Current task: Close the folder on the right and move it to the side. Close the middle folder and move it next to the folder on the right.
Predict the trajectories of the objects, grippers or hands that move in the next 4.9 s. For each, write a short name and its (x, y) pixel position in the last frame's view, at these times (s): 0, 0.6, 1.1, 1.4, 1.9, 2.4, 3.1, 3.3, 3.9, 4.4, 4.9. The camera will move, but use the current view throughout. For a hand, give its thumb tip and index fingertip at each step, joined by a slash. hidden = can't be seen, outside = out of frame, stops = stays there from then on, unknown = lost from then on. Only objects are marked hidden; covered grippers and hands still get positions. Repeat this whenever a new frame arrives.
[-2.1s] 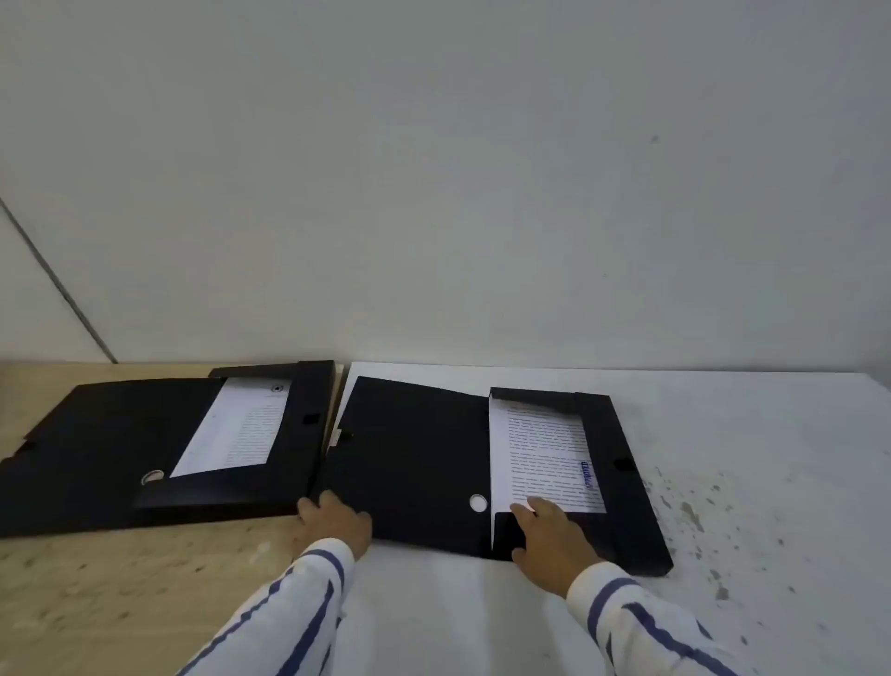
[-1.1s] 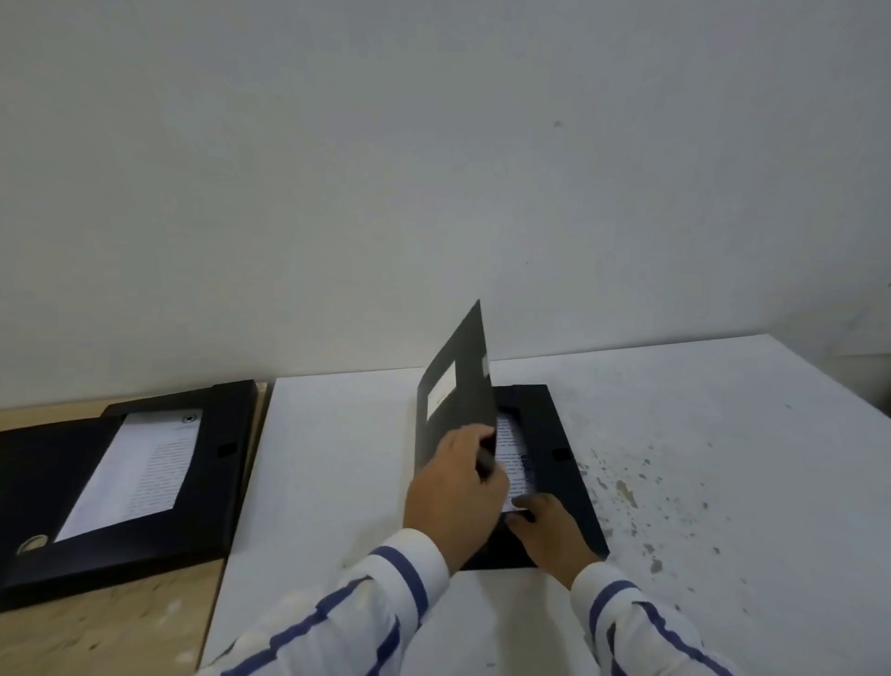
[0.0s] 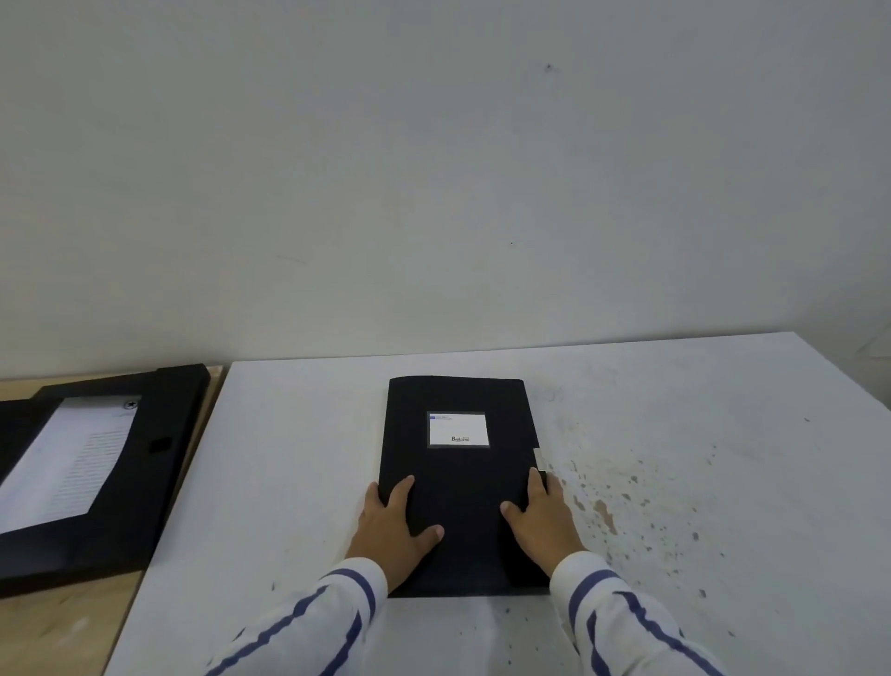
black box folder with white label: (462, 482) (447, 434) (448, 426) (452, 417) stops
black box folder with white label: (91, 474) (91, 474) (91, 474) (91, 474) (91, 474) (91, 474) (92, 487) (82, 483) (101, 453) (172, 471) (169, 475)
left hand: (443, 524)/(408, 474) (425, 454)/(393, 417) (403, 458)/(377, 424) (351, 483)/(325, 449) (131, 511)/(109, 482) outside outside outside outside outside outside
right hand: (504, 496)/(534, 463) (482, 434)/(505, 411) (454, 452)/(473, 420) (382, 482)/(392, 443) (138, 514)/(159, 462) outside outside/(5, 522) outside/(3, 522) outside (125, 490)/(148, 451) (123, 501)/(163, 466)

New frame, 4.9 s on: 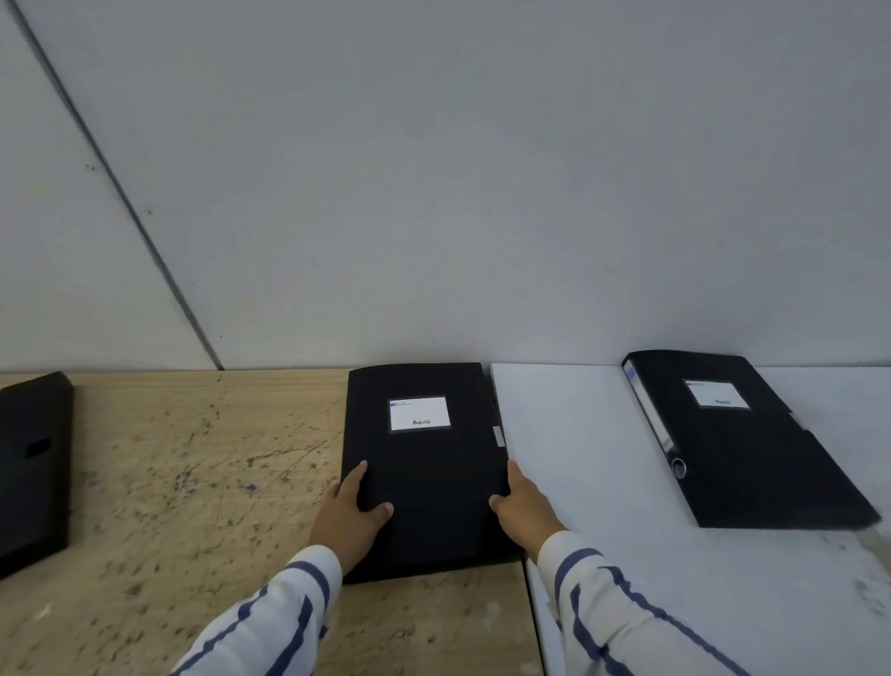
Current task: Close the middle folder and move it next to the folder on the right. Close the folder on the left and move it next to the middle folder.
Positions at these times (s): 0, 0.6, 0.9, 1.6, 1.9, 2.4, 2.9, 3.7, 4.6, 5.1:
black box folder with white label: (427, 468) (530, 446) (558, 450) (553, 443) (551, 418) stops
black box folder with white label: (32, 467) (32, 467) (32, 467) (32, 467) (32, 467) (32, 467) (32, 467) outside outside outside
left hand: (389, 500)/(362, 457) (520, 471)/(488, 428) (562, 467)/(527, 428) (563, 464)/(520, 423) (524, 461)/(484, 423) (264, 497)/(233, 464) outside outside outside outside
right hand: (491, 494)/(500, 463) (627, 478)/(625, 445) (660, 474)/(667, 437) (645, 469)/(644, 436) (565, 463)/(562, 426) (273, 496)/(279, 452) outside outside outside (30, 493)/(57, 448)

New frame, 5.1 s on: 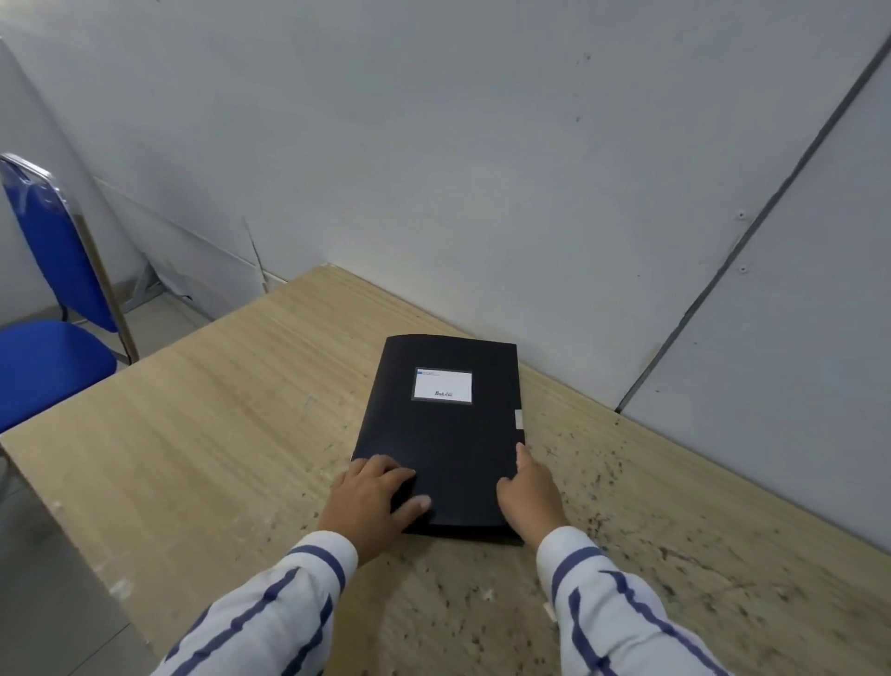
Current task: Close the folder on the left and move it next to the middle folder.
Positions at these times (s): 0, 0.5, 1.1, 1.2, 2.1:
black box folder with white label: (443, 435) (441, 436) (604, 510) (654, 535) (872, 660)
left hand: (425, 492)/(411, 463) (401, 466)/(371, 452) (571, 546)/(542, 504) (626, 574)/(593, 525) outside/(809, 630)
right hand: (506, 475)/(520, 438) (497, 484)/(519, 448) (698, 612)/(716, 565) (764, 651)/(780, 602) outside

